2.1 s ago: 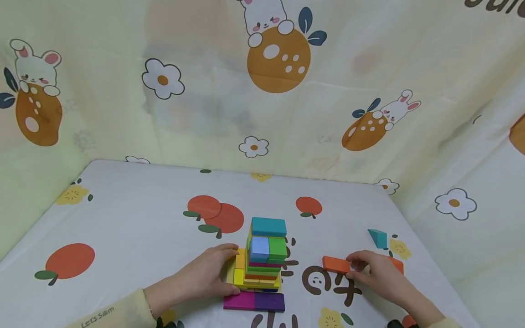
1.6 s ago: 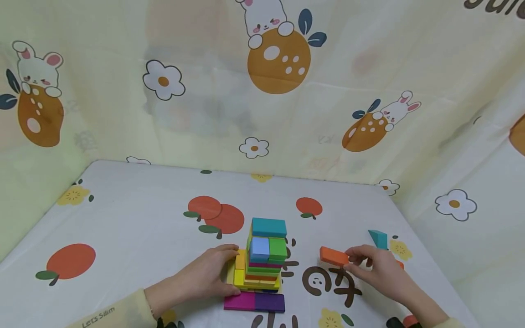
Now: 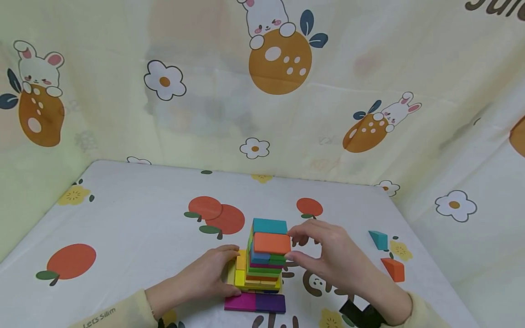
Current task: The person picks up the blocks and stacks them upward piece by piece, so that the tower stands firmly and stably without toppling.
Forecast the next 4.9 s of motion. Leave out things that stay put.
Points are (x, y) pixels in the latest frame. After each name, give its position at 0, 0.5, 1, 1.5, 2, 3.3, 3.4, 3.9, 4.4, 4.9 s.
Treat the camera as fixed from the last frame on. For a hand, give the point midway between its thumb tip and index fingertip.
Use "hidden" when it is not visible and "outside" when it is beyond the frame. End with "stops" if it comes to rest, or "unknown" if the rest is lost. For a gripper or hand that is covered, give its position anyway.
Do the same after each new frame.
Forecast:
teal triangular block: (379, 240) (379, 240) (379, 240) (379, 240) (378, 240) (352, 240) (339, 230) (285, 213) (270, 221) (269, 220)
right hand: (294, 245) (294, 244) (296, 244) (355, 210) (385, 229) (362, 236) (350, 227) (301, 211) (285, 217) (283, 218)

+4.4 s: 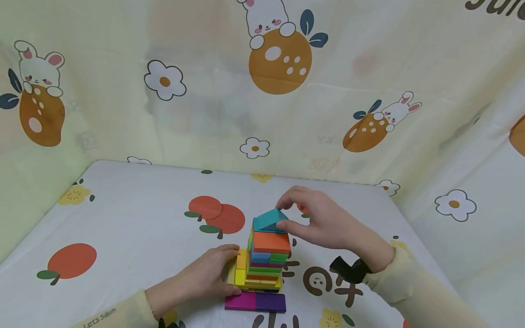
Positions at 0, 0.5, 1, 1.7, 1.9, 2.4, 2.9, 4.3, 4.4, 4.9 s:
orange triangular block: (395, 271) (395, 271) (395, 271) (395, 271) (395, 271) (395, 271) (394, 266) (324, 267) (324, 266) (324, 253)
right hand: (285, 217) (283, 218) (282, 218) (292, 212) (311, 215) (371, 242) (399, 267) (333, 264) (333, 264) (334, 251)

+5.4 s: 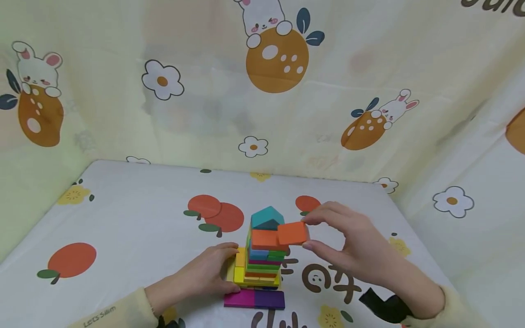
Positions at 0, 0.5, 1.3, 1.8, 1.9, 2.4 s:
orange triangular block: (293, 234) (270, 234) (268, 234) (269, 234) (269, 234) hidden
right hand: (310, 232) (286, 234) (283, 232) (277, 223) (277, 223) unknown

